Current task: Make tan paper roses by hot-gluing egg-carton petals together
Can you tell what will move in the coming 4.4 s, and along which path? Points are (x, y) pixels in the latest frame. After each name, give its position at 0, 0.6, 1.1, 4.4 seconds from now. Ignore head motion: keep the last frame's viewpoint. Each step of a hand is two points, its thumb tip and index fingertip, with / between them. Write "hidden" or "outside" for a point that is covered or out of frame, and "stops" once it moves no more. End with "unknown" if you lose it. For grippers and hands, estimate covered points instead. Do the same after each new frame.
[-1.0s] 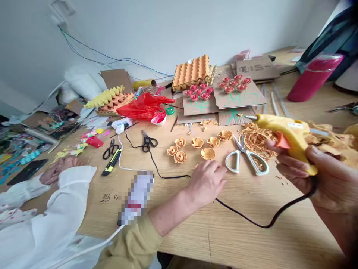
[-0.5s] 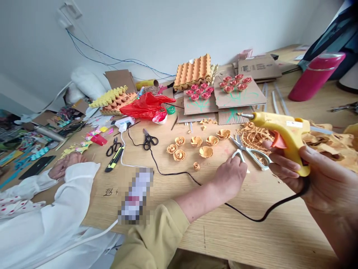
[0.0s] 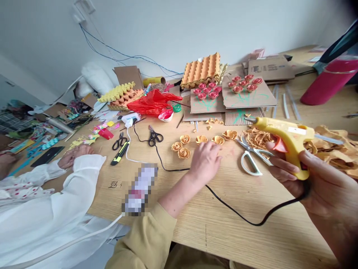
yellow hot glue gun: (290, 137) (280, 142) (270, 146) hidden
tan egg-carton petal cup: (215, 157) (221, 164) (220, 166) (209, 149)
tan egg-carton petal cup: (215, 159) (221, 166) (220, 167) (216, 162)
left hand: (220, 157)/(223, 151) (222, 170)/(221, 160) (225, 174)/(221, 164) (209, 150)/(208, 156)
right hand: (297, 156)/(279, 146) (289, 159)/(279, 150) (277, 156)/(258, 156) unknown

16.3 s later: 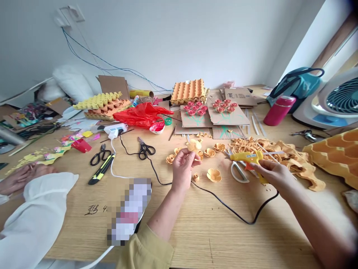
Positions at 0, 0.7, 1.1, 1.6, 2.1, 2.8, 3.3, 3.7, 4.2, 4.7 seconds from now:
tan egg-carton petal cup: (194, 146) (222, 164) (228, 171) (231, 169) (232, 176) (225, 186) (224, 186) (223, 188) stops
tan egg-carton petal cup: (214, 176) (214, 176) (215, 176) (215, 176) (221, 185) (218, 188) (218, 189) (219, 191) stops
left hand: (197, 152)/(193, 152) (216, 171)/(222, 173) (219, 176)/(224, 173) (221, 185)/(215, 171) (225, 194)/(225, 175) (224, 199)/(220, 176) (226, 201)/(220, 179) (228, 203)/(219, 181) stops

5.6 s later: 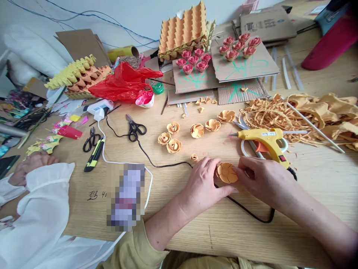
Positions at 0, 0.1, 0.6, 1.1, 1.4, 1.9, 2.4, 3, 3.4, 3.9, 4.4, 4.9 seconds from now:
tan egg-carton petal cup: (228, 173) (227, 172) (229, 173) (228, 172) (227, 173) (222, 170) (217, 171) (220, 171) (217, 172) (217, 168) stops
tan egg-carton petal cup: (225, 175) (226, 174) (227, 175) (227, 175) (226, 176) (222, 174) (218, 175) (222, 175) (218, 174) stops
left hand: (237, 188)/(224, 163) (231, 178)/(223, 163) (217, 167)/(224, 165) (218, 167)/(224, 166) (226, 175)/(223, 170) (221, 168)/(222, 166) (218, 173)/(224, 168) (218, 168)/(229, 168) (215, 173)/(231, 174) (213, 170)/(225, 168) stops
right hand: (236, 168)/(248, 178) (235, 166)/(249, 176) (235, 165)/(225, 160) (234, 165)/(225, 165) (232, 165)/(228, 165) (235, 166)/(228, 167) (234, 167)/(227, 167) (234, 169)/(231, 175) (230, 175)/(229, 180) (229, 174)/(227, 174) (228, 173)/(225, 172) (228, 175)/(224, 173)

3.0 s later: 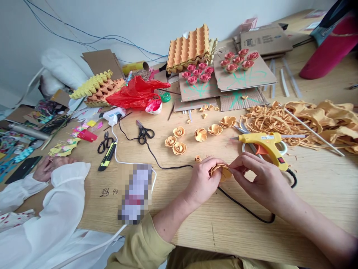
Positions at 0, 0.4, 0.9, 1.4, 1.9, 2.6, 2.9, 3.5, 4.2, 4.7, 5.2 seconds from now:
left hand: (220, 169)/(230, 168) (217, 173)/(232, 173) (215, 170)/(226, 168) (216, 170)/(227, 168) (217, 171)/(228, 169) (218, 171)/(229, 163) (220, 172)/(232, 166) (219, 174)/(232, 172) (219, 171)/(226, 172) (229, 176)/(226, 159) (229, 176)/(224, 157)
right hand: (234, 169)/(232, 173) (231, 175)/(230, 178) (230, 173)/(228, 173) (229, 172)/(226, 170) (229, 174)/(224, 171) (227, 170)/(227, 172) (229, 170)/(226, 172) (228, 169)/(225, 171) (227, 168)/(223, 170) (231, 163)/(227, 162) (232, 168)/(226, 164)

